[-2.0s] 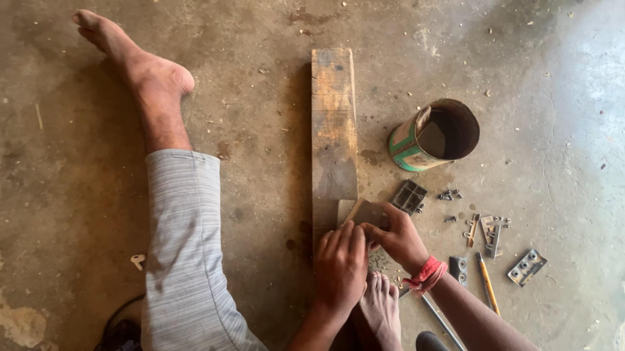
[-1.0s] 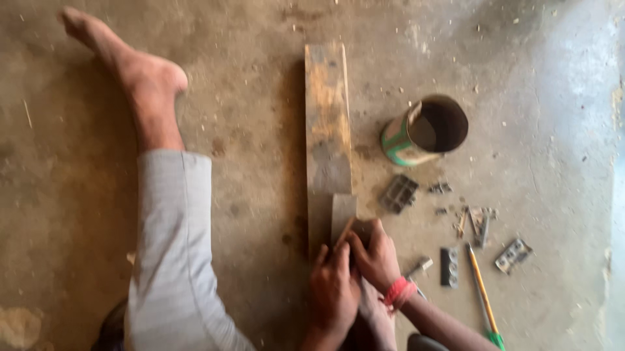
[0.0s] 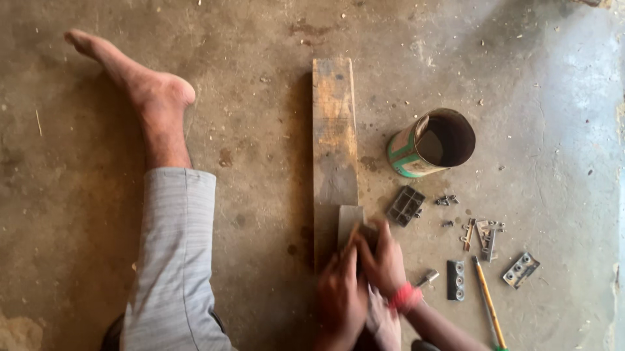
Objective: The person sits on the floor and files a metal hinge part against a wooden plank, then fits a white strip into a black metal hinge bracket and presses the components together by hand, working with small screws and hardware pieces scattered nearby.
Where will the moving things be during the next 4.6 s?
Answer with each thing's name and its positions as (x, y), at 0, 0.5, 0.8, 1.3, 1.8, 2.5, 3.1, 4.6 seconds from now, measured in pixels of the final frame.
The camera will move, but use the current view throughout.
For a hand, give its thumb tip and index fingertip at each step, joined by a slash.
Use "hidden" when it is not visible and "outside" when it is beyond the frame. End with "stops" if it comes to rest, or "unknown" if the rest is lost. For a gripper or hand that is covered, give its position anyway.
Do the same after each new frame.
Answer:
black metal holder with blade: (366, 235) (367, 231) (362, 214) (362, 215) (361, 212) (364, 230) (361, 204) (363, 199)
left hand: (363, 267)/(354, 237) (365, 263)/(355, 235) (358, 244)/(344, 216) (359, 241)/(349, 217) (360, 239)/(350, 215) (359, 255)/(352, 235) (354, 233)/(350, 211) (355, 225)/(349, 204)
right hand: (358, 235)/(369, 218) (358, 235)/(365, 217) (351, 214)/(357, 203) (352, 216)/(360, 201) (352, 213)/(358, 200) (353, 228)/(360, 212) (353, 205)/(360, 190) (356, 198)/(363, 183)

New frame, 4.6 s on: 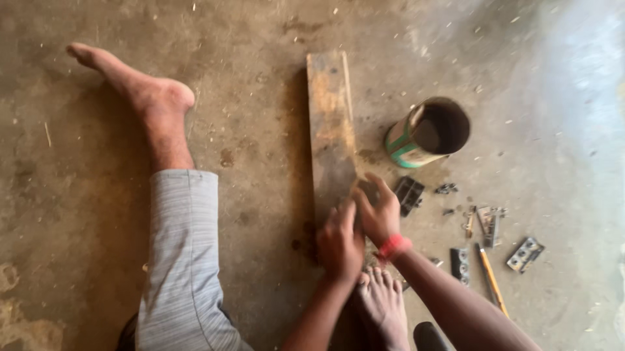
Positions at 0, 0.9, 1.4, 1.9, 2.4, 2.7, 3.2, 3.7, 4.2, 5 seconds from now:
black metal holder with blade: (365, 192) (370, 225) (371, 228) (368, 228) (369, 209) (370, 211) (369, 212) (365, 234) (363, 222) (366, 239)
left hand: (358, 218)/(351, 198) (367, 255)/(356, 231) (362, 258)/(356, 234) (359, 255)/(355, 229) (358, 238)/(354, 220) (359, 235)/(357, 213) (361, 238)/(359, 224) (356, 259)/(358, 231) (357, 250)/(361, 228) (358, 264)/(359, 238)
right hand: (358, 192)/(365, 176) (360, 227)/(365, 209) (361, 229)/(364, 216) (359, 225)/(360, 217) (363, 211)/(370, 199) (362, 208)/(365, 199) (362, 208)/(364, 200) (357, 225)/(357, 220) (357, 220)/(360, 215) (359, 228)/(361, 224)

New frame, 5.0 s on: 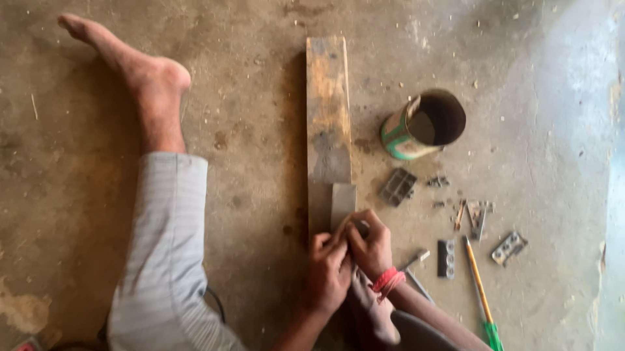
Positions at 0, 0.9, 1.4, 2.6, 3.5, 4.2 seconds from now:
black metal holder with blade: (356, 228) (357, 228) (359, 227) (358, 186) (358, 184) (359, 223)
left hand: (347, 252)/(350, 227) (351, 250)/(354, 229) (352, 254)/(354, 237) (350, 214)/(352, 203) (350, 207)/(353, 192) (350, 237)/(353, 216)
right hand: (350, 217)/(353, 214) (353, 213)/(354, 207) (351, 219)/(352, 215) (352, 191)/(355, 186) (353, 186)/(356, 184) (353, 210)/(355, 208)

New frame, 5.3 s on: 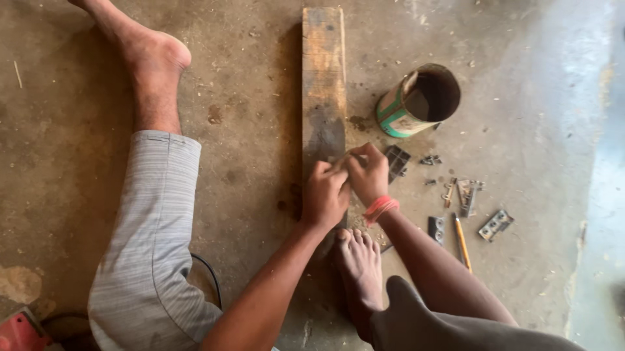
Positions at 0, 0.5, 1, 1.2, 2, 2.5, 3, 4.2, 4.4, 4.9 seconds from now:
black metal holder with blade: (354, 162) (353, 168) (353, 178) (353, 195) (351, 199) (350, 205) (356, 199) (354, 186) (355, 184) (354, 171)
left hand: (348, 184)/(347, 182) (345, 189)/(349, 181) (347, 199)/(349, 188) (344, 211)/(345, 199) (346, 222)/(347, 206) (347, 216)/(346, 203) (345, 217)/(350, 200) (344, 208)/(346, 199) (343, 207)/(344, 196) (343, 196)/(340, 192)
right hand: (350, 168)/(352, 163) (350, 171)/(352, 167) (349, 177)/(354, 176) (350, 184)/(352, 180) (346, 186)/(349, 182) (344, 189)/(348, 187) (348, 184)/(350, 182) (348, 180)/(352, 179) (348, 180)/(352, 178) (348, 173)/(352, 171)

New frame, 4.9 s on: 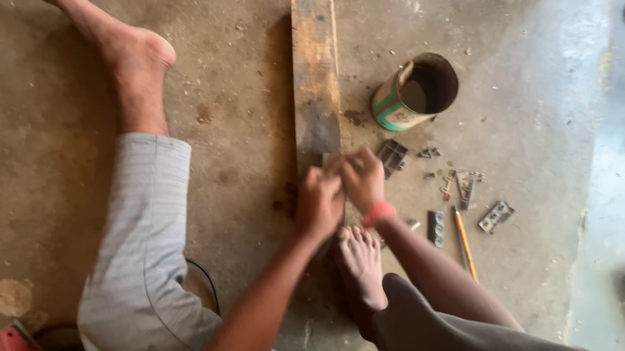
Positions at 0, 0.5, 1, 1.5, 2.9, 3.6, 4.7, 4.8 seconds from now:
black metal holder with blade: (351, 166) (351, 161) (350, 159) (352, 165) (352, 158) (351, 201) (353, 162) (353, 159)
left hand: (340, 192)/(337, 188) (343, 187)/(340, 182) (341, 184)/(344, 176) (343, 190)/(342, 183) (341, 181)/(339, 179) (343, 213)/(344, 204) (343, 185)/(339, 185) (344, 179)/(340, 181)
right hand: (344, 168)/(348, 166) (344, 165)/(349, 163) (343, 162)/(348, 158) (345, 167)/(349, 163) (346, 155)/(350, 153) (344, 190)/(346, 184) (348, 161)/(350, 157) (348, 156)/(350, 152)

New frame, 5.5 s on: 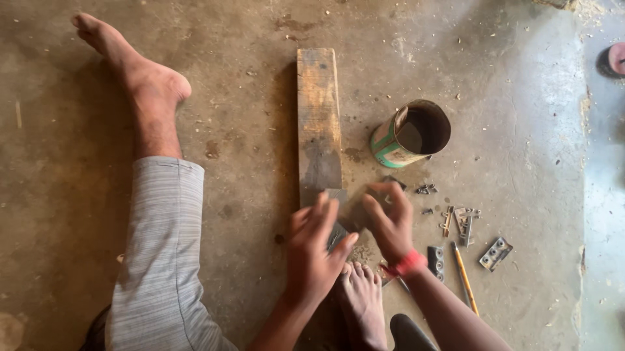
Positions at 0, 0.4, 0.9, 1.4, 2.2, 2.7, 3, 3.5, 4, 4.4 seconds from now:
black metal holder with blade: (365, 212) (385, 235) (371, 243) (367, 259) (457, 205) (441, 135) (402, 122) (434, 124) (441, 128) (439, 130)
left hand: (352, 237)/(332, 203) (372, 245)/(370, 247) (357, 238)/(358, 248) (340, 209)/(341, 222) (405, 147)/(404, 148) (405, 113)/(401, 119) (397, 115)/(393, 118) (425, 108)/(410, 106) (443, 101)/(434, 108) (441, 92)/(432, 109)
right hand: (368, 201)/(369, 192) (391, 227)/(395, 205) (378, 240)/(368, 220) (376, 255)/(363, 229) (470, 205)/(467, 184) (439, 130)/(446, 111) (401, 131)/(410, 135) (438, 128)/(448, 114) (459, 128)/(454, 112) (456, 129)/(449, 112)

